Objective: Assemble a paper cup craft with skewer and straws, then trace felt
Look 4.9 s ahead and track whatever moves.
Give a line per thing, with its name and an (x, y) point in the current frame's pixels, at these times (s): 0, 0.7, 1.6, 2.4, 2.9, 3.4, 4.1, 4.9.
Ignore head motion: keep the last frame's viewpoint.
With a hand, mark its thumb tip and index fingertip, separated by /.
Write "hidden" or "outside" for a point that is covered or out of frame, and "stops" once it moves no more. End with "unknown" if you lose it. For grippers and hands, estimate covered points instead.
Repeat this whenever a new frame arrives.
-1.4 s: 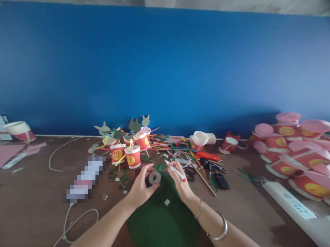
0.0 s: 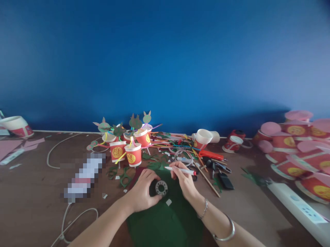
white marker with red end: (181, 170) (182, 169) (181, 169) (180, 169) (179, 169) (173, 178) (179, 176) (181, 176)
right hand: (173, 165)/(172, 169) (174, 164)/(172, 169) (173, 165)/(172, 170) (172, 165)/(171, 170) (171, 166)/(173, 172) (165, 177)/(170, 183) (171, 171)/(172, 178) (173, 171)/(173, 177)

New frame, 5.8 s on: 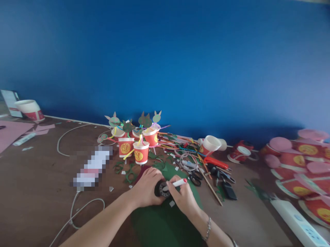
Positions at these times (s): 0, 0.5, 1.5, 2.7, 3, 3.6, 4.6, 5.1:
white marker with red end: (176, 184) (170, 177) (167, 205) (172, 175) (178, 171) (183, 172) stops
small clear tape roll: (164, 189) (165, 190) (162, 187) (165, 189) (164, 188) (163, 180) (160, 172) (163, 182)
left hand: (162, 197)/(164, 185) (161, 198)/(165, 181) (160, 198)/(164, 183) (162, 199)/(165, 182) (162, 194)/(164, 181) (161, 186)/(163, 174) (160, 177)/(159, 167) (160, 189)/(163, 172)
right hand: (168, 182)/(171, 190) (165, 180)/(170, 187) (166, 196)/(165, 197) (166, 176)/(171, 182) (175, 166)/(174, 173) (179, 168)/(175, 171) stops

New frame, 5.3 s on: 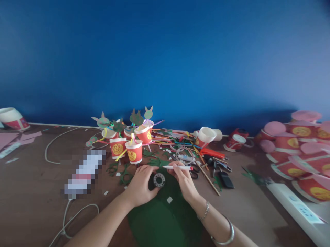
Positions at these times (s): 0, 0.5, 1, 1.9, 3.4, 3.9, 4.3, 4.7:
left hand: (156, 187)/(159, 170) (157, 188)/(160, 175) (157, 188)/(160, 175) (156, 188)/(160, 175) (156, 188)/(159, 176) (156, 189)/(161, 177) (156, 188)/(160, 175) (157, 187)/(160, 174)

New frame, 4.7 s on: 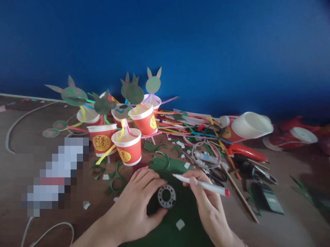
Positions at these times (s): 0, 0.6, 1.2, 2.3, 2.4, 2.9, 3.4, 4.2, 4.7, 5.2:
white marker with red end: (202, 185) (203, 194) (187, 196) (161, 180) (159, 182) (163, 212) (176, 217) (187, 183) (201, 192) (203, 195)
small clear tape roll: (167, 196) (166, 198) (165, 198) (162, 198) (160, 198) (160, 193) (162, 194) (167, 196) (157, 178) (157, 177)
left hand: (162, 204)/(168, 186) (163, 209)/(168, 192) (164, 210)/(166, 194) (163, 206)/(166, 188) (162, 205)/(166, 187) (158, 204)/(165, 188) (164, 208)/(166, 189) (164, 207)/(166, 188) (156, 188)/(157, 172) (149, 189)/(164, 182)
right hand: (191, 179)/(185, 181) (190, 186)/(188, 195) (175, 194)/(175, 201) (160, 189)/(165, 188) (159, 192)/(163, 188) (165, 207)/(164, 206) (166, 208)/(165, 211) (176, 179)/(179, 188) (192, 186)/(183, 177) (193, 190)/(183, 177)

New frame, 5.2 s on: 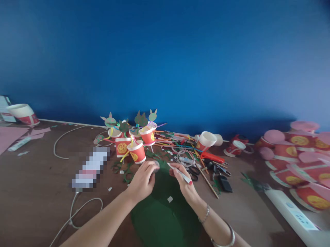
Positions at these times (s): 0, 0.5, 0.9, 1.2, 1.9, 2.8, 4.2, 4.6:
white marker with red end: (180, 174) (183, 176) (182, 178) (180, 179) (179, 181) (178, 181) stops
right hand: (174, 169)/(170, 167) (174, 171)/(176, 176) (170, 174)/(176, 180) (169, 176)/(176, 182) (169, 178)/(175, 184) (168, 178)/(174, 184) (168, 174)/(173, 181) (168, 174)/(174, 181)

